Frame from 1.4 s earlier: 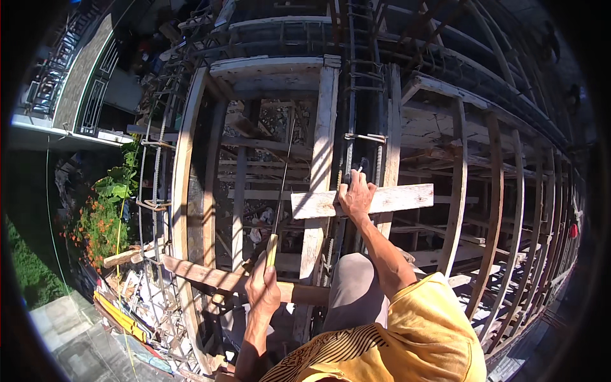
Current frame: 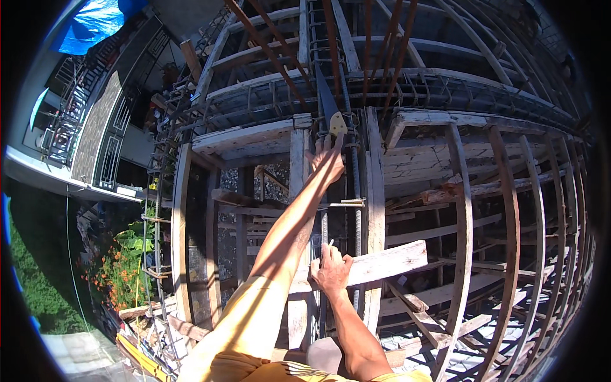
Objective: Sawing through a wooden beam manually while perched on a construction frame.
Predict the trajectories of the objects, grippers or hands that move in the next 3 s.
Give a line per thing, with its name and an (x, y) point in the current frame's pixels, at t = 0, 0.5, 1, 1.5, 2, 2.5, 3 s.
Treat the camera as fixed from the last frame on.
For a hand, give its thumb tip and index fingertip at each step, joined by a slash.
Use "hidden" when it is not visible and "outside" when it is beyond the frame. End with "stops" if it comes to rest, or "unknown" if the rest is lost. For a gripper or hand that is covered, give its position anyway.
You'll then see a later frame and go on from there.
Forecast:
short pale wooden plank: (355, 269) (342, 269) (340, 268) (345, 260) (285, 304) (221, 321) (223, 332)
left hand: (342, 160)/(338, 134) (265, 308)/(254, 291) (285, 327)/(273, 310) (286, 352)/(274, 337) (311, 353)/(293, 328) (264, 348)/(246, 316) (258, 373)/(253, 342)
right hand: (316, 260)/(324, 246) (322, 250)/(328, 234) (316, 258)/(327, 233) (348, 279)/(342, 239) (301, 318)/(299, 279) (226, 336)/(228, 291) (233, 332)/(228, 296)

